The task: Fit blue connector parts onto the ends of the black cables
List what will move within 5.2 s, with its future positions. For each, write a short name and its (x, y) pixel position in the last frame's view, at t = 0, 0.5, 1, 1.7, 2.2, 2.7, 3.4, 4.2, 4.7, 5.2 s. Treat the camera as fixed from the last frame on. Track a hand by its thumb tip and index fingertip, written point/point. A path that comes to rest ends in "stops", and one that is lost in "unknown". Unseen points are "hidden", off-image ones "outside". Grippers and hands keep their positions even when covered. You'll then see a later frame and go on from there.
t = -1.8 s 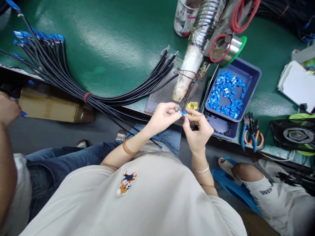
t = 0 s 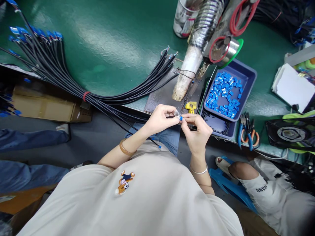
black cable: (137, 121) (138, 121) (139, 121) (139, 120) (138, 120) (138, 120) (139, 120) (136, 122) (127, 128) (133, 129)
blue connector: (181, 119) (182, 119) (183, 117) (182, 116) (183, 113) (183, 113) (184, 114) (184, 126) (185, 169) (177, 128)
solder wire: hidden hidden hidden hidden hidden hidden hidden hidden (211, 129) (200, 100)
left hand: (179, 120)/(176, 123) (180, 120)/(177, 122) (179, 119)/(177, 121) (180, 117)/(176, 120) (180, 114)/(178, 116) (181, 114)/(178, 117) (181, 114)/(177, 117) (179, 128)/(175, 129) (173, 158)/(173, 165) (177, 134)/(172, 131)
right hand: (184, 120)/(182, 122) (184, 121)/(184, 124) (184, 121)/(184, 124) (184, 120)/(184, 123) (184, 117)/(183, 120) (184, 118)/(184, 120) (184, 117)/(183, 120) (195, 125)/(197, 127) (216, 146)/(219, 151) (179, 123)/(181, 126)

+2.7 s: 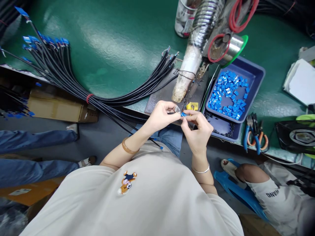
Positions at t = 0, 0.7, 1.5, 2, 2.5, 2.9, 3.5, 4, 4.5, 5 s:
black cable: (138, 121) (139, 122) (136, 124) (125, 130) (132, 131) (135, 127) (134, 125) (134, 125) (134, 124) (136, 122)
blue connector: (184, 115) (184, 115) (184, 128) (184, 173) (177, 129) (185, 127) (181, 127) (183, 125) (182, 122) (183, 117)
solder wire: hidden hidden hidden (211, 132) (200, 101) (203, 108) (200, 103) (200, 101) hidden hidden
left hand: (181, 116)/(177, 119) (181, 116)/(177, 119) (178, 130)/(175, 131) (171, 161)/(171, 168) (176, 136)/(172, 133) (179, 130)/(176, 130) (182, 129)/(176, 129) (181, 128)/(174, 127) (180, 123)/(177, 124) (180, 117)/(178, 121)
right hand: (185, 119)/(184, 122) (184, 119)/(183, 122) (195, 127)/(198, 130) (216, 150)/(220, 155) (179, 125)/(181, 128) (197, 129)/(195, 128) (182, 127)/(178, 126) (186, 124)/(186, 123) (189, 124)/(188, 121) (184, 122)/(182, 124)

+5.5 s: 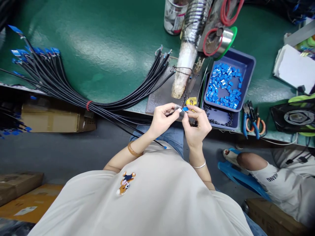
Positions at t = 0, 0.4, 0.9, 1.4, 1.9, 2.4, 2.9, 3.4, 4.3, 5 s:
blue connector: (185, 109) (184, 111) (189, 116) (186, 118) (186, 119) (185, 117) (185, 111) (185, 111) (184, 109) (185, 107)
left hand: (181, 110)/(181, 114) (181, 113)/(179, 116) (181, 121)/(179, 123) (182, 121)/(178, 124) (183, 123)/(180, 124) (184, 119)/(179, 120) (184, 113)/(179, 114) (182, 112)/(179, 113) (183, 111)/(180, 112) (182, 109)/(179, 113)
right hand: (186, 114)/(186, 118) (185, 116)/(184, 119) (199, 117)/(196, 120) (186, 121)/(185, 124) (183, 122)/(183, 124) (194, 122)/(195, 120) (188, 120)/(187, 115) (195, 119)/(197, 115) (186, 116)/(186, 120) (185, 115)/(186, 118)

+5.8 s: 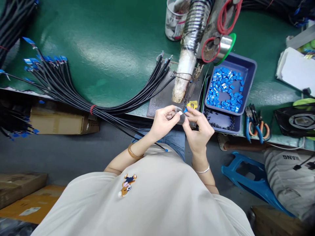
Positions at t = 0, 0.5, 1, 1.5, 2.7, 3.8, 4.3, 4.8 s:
black cable: (142, 123) (141, 125) (139, 125) (141, 124) (145, 121) (139, 136) (139, 135) (139, 133)
blue connector: (186, 110) (184, 114) (184, 115) (184, 115) (184, 113) hidden hidden (174, 137)
black cable: hidden hidden hidden (162, 88) (162, 88) (162, 88) (162, 86) (160, 128)
solder wire: hidden hidden hidden hidden hidden (246, 140) (212, 102) (212, 96)
left hand: (182, 113)/(180, 117) (184, 115)/(178, 122) (185, 117)/(177, 122) (186, 117)/(177, 121) (185, 114)/(179, 117) (172, 140)/(172, 141) (157, 96)/(159, 95) (155, 136)/(157, 130)
right hand: (186, 119)/(186, 123) (186, 122)/(185, 124) (185, 122)/(185, 125) (186, 122)/(186, 125) (186, 120)/(184, 121) (270, 156)/(249, 152) (218, 115)/(217, 115) (220, 119)/(222, 120)

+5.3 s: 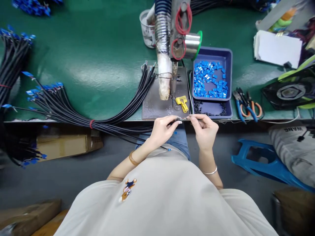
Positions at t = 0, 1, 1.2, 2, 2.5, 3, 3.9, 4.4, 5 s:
black cable: (170, 123) (140, 129) (136, 128) (137, 130) (138, 130) stops
small black plastic clip: (189, 117) (199, 116) (190, 118) (174, 121) (177, 121) (177, 119) (176, 121) (180, 121) (179, 125)
solder wire: (190, 95) (190, 93) (188, 95) (182, 89) (182, 90) (184, 93) stops
left hand: (180, 122)/(181, 122) (180, 132)/(177, 138) (171, 120)/(170, 124) (174, 118)/(172, 118) (178, 121)/(174, 121) (176, 123)/(172, 124) (176, 121)/(174, 124) (180, 123)/(177, 125) (181, 127)/(176, 129)
right hand: (191, 117)/(189, 117) (201, 114)/(199, 115) (192, 116)/(190, 117) (176, 122)/(175, 123) (179, 119)/(179, 123) (178, 119)/(178, 119) (178, 121)/(177, 124) (182, 122)/(180, 121) (183, 124)/(179, 124)

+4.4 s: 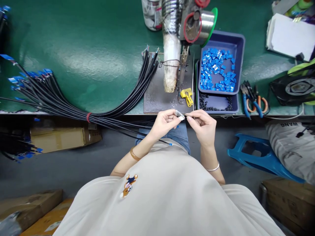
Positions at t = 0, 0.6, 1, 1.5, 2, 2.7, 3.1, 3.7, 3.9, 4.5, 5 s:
black cable: (144, 125) (143, 125) (143, 125) (144, 124) (143, 123) (143, 124) (142, 125) (134, 126) (135, 127) (141, 125) (142, 125)
small black plastic clip: (185, 116) (184, 121) (183, 119) (183, 116) (183, 115) (183, 118) (183, 118) (165, 113) (170, 113) (177, 112) (178, 111)
blue connector: hidden hidden hidden hidden hidden hidden hidden hidden (219, 85) (206, 104) (183, 111)
solder wire: (193, 87) (193, 84) (195, 84) (192, 83) (191, 82) (194, 82) (196, 82) (221, 70) (208, 70) (198, 89) (193, 81)
left hand: (186, 118)/(181, 120) (186, 122)/(180, 125) (186, 120)/(180, 123) (183, 116)/(179, 121) (181, 116)/(180, 121) (181, 121)/(178, 119) (183, 123)/(182, 121) (168, 113)/(166, 115) (170, 113)/(168, 114) (180, 112)/(174, 114) (180, 112)/(177, 113)
right hand: (187, 117)/(185, 116) (188, 119)/(184, 119) (188, 121)/(182, 118) (186, 115)/(185, 117) (185, 114)/(184, 117) (185, 117)/(185, 116) (189, 117)/(189, 116) (224, 88)/(227, 90) (218, 84)/(223, 86) (207, 101)/(213, 105) (186, 114)/(185, 115)

